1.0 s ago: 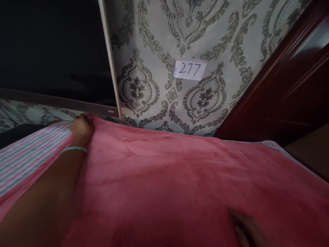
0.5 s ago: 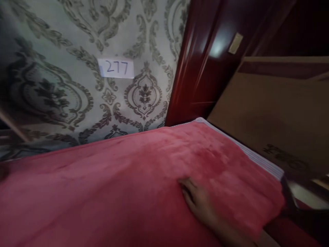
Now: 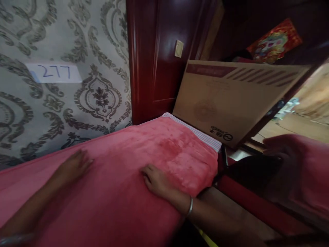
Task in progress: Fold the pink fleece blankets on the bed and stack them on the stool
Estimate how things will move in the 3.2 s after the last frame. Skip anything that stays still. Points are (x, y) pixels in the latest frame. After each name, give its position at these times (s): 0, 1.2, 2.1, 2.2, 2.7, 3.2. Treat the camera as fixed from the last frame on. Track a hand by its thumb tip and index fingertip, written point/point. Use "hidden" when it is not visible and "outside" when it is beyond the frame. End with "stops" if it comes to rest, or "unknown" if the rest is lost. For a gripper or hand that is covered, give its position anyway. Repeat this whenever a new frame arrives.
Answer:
pink fleece blanket: (113, 189) (131, 169) (134, 167) (135, 166) stops
left hand: (89, 157)/(88, 152) (122, 153)/(117, 148) (119, 161)/(113, 154) stops
right hand: (146, 176)/(138, 173) (211, 137)/(210, 136) (174, 121)/(174, 122) (176, 116)/(175, 117) (174, 118)/(173, 118) (165, 117)/(162, 117)

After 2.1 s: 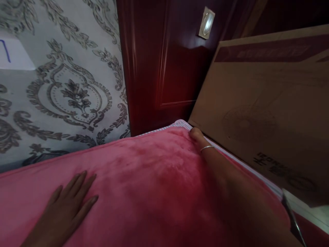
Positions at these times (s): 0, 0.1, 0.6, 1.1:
right hand: (190, 133)/(190, 134) (194, 127)/(193, 127) (191, 129)/(189, 128) (178, 127)/(174, 126)

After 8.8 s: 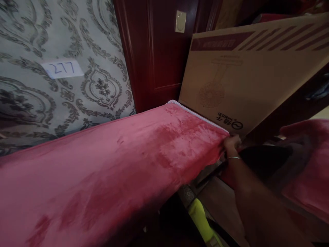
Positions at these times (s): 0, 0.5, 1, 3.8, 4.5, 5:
pink fleece blanket: (105, 172) (120, 175) (127, 172) (116, 172) (118, 172) (118, 174)
right hand: (226, 136)/(228, 134) (179, 140)/(179, 134) (158, 133)/(158, 127) (148, 139)/(147, 134) stops

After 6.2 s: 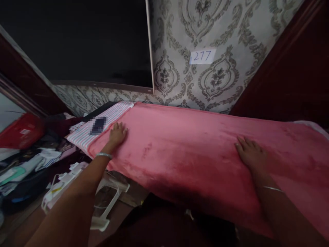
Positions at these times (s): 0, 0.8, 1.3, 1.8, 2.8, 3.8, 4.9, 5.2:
pink fleece blanket: (190, 151) (189, 149) (192, 151) (197, 150) (191, 149) (178, 144) (199, 137) (204, 134)
left hand: (128, 129)/(125, 124) (110, 148)/(112, 142) (129, 139)/(128, 131) (180, 154)/(179, 141) (170, 154)/(169, 142) unknown
right hand: (238, 142)/(239, 138) (239, 143)/(240, 138) (243, 148)/(242, 141) (257, 171)/(255, 161) (249, 171)/(249, 161) (307, 194)/(311, 185) outside (261, 149)/(259, 139)

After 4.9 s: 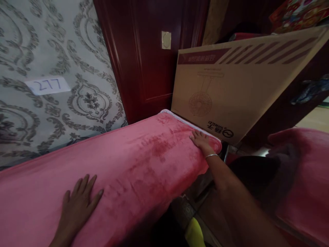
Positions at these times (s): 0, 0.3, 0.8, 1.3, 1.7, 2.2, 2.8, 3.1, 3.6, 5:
pink fleece blanket: (103, 178) (108, 169) (116, 168) (124, 162) (127, 161) (130, 161) (121, 175) (118, 173) (119, 165) (105, 195)
right hand: (190, 136)/(192, 132) (152, 149)/(149, 142) (184, 128)/(186, 125) (157, 133)/(155, 129) (176, 123)/(177, 121) (154, 126)/(153, 122) (165, 119)/(167, 117) (155, 135)/(155, 129) (198, 145)/(198, 139) (162, 171)/(161, 162)

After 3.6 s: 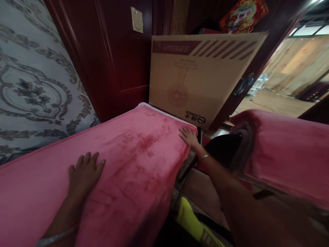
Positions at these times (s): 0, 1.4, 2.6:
pink fleece blanket: (95, 175) (81, 218) outside
left hand: (101, 159)/(96, 154) outside/(115, 227) outside
right hand: (179, 135)/(178, 130) (150, 167)/(147, 158) (180, 150)/(176, 144)

